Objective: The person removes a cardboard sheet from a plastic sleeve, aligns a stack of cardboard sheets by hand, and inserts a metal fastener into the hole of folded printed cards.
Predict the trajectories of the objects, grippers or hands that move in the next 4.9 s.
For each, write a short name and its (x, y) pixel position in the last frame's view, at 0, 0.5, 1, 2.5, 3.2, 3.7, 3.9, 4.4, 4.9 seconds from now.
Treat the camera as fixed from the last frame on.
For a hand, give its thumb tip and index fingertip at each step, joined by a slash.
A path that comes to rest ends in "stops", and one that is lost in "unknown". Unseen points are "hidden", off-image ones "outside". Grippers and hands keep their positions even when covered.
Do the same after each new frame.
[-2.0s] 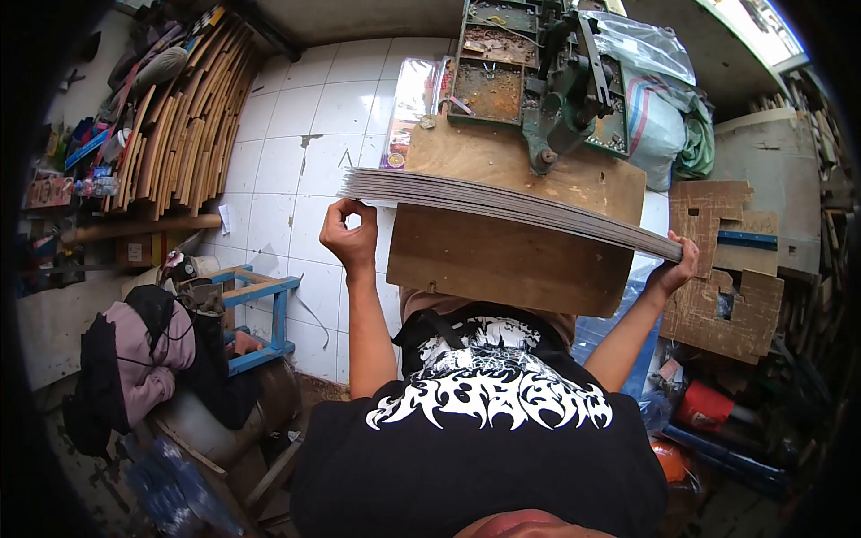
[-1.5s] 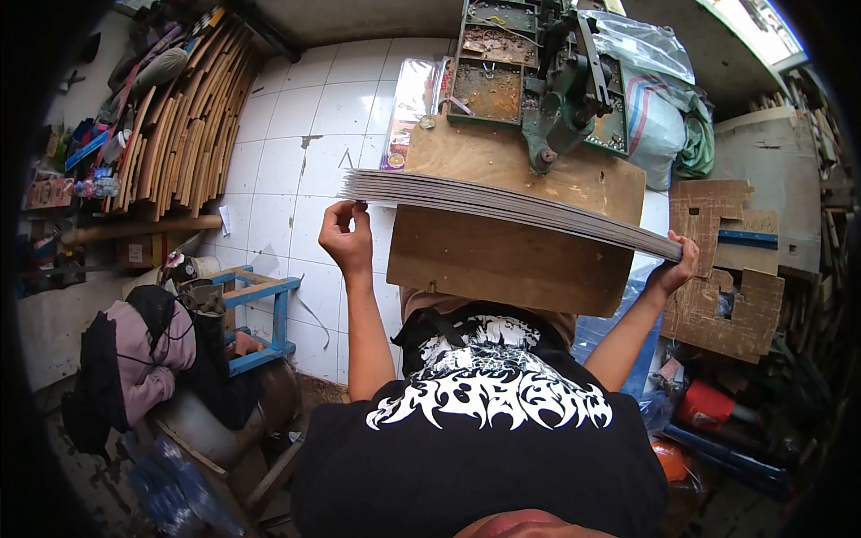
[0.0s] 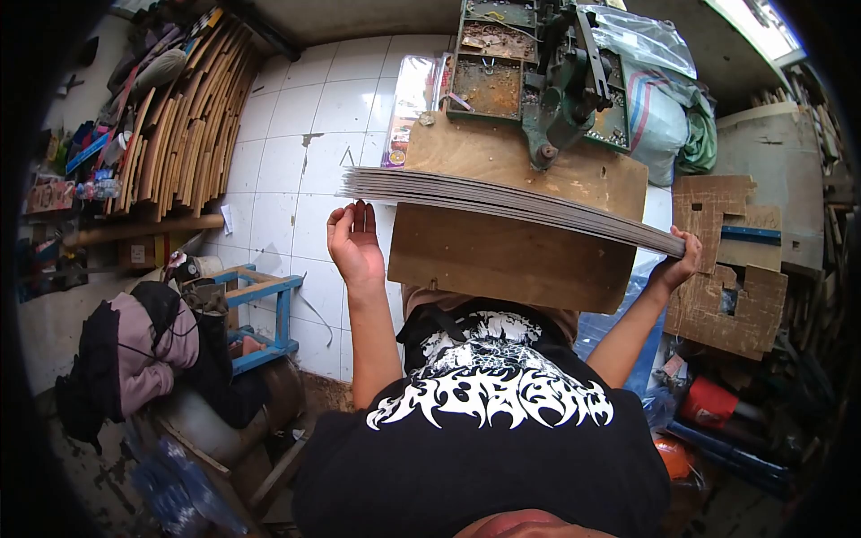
left hand: (347, 212)/(339, 210) (344, 212)/(338, 211) (345, 215)/(339, 212) (359, 202)/(349, 217) stops

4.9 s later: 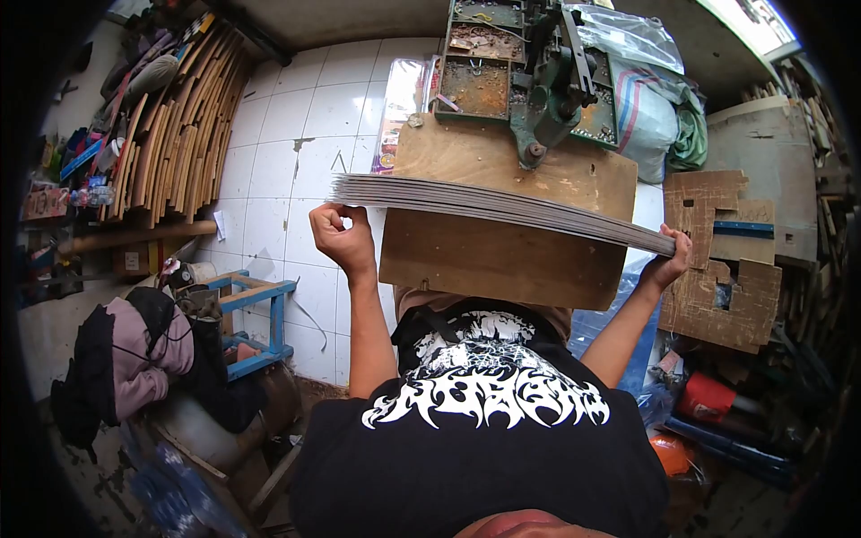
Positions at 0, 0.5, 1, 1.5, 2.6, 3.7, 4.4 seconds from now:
stack of grey-edged cardboard sheets: (509, 207) (508, 207) (517, 208) (536, 210) (555, 213) (521, 209) (499, 201)
left hand: (352, 200)/(342, 225) (348, 209)/(336, 206) (342, 186)/(338, 153) (346, 173)/(360, 167) (337, 175)/(361, 171) (335, 176)/(361, 174) (333, 181)/(357, 178)
right hand: (684, 236)/(674, 232) (684, 237)/(674, 232) (683, 237)/(676, 232) (683, 234)/(677, 231) (688, 273)/(686, 254) (543, 199)/(552, 198) (518, 185)/(530, 201)

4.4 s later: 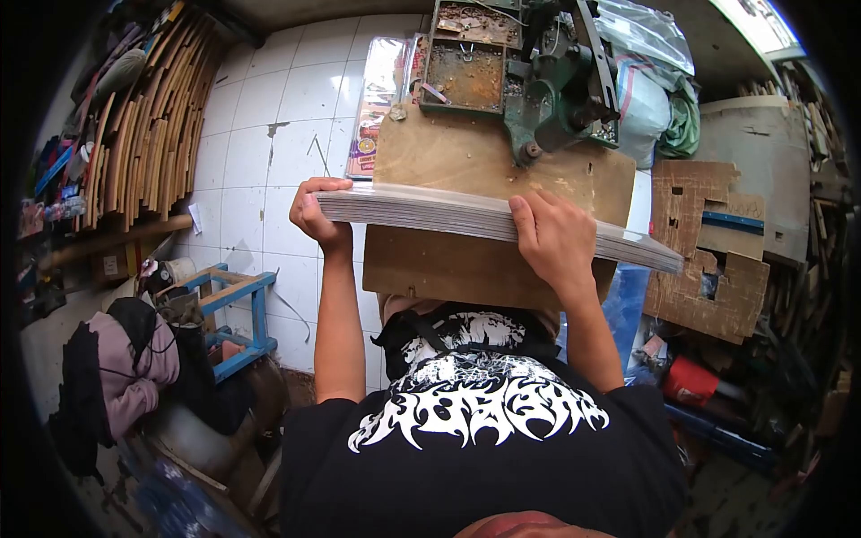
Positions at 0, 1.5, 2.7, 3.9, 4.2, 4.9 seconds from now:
right hand: (518, 201)/(529, 215) (517, 203)/(526, 211) (509, 202)/(524, 208) (518, 214)/(525, 216) (526, 236)/(526, 223) (523, 236)/(524, 226)

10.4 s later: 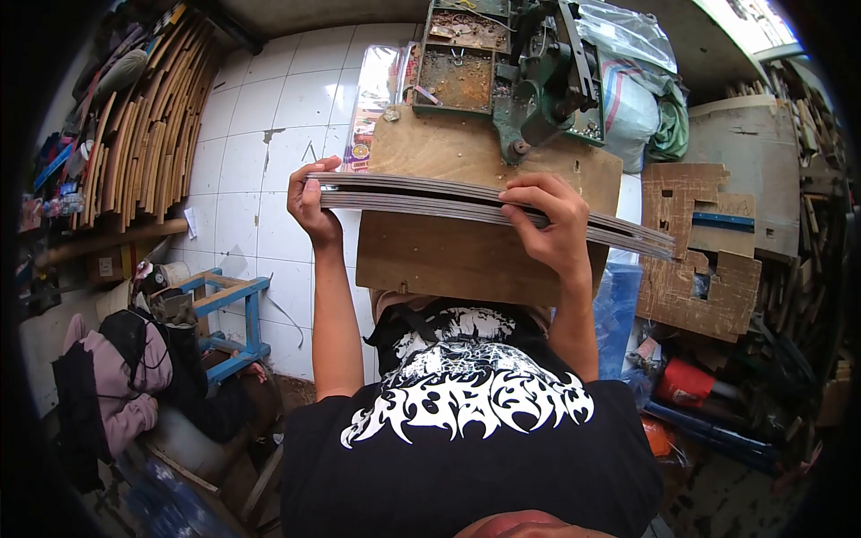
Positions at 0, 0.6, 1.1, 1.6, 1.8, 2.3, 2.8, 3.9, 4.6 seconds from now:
right hand: (510, 205)/(511, 196) (510, 204)/(511, 198) (511, 196)/(513, 191) (509, 204)/(512, 191) (508, 209)/(512, 192) (507, 205)/(511, 192) (507, 199)/(512, 191) (500, 215)/(508, 193) (494, 227)/(508, 200)

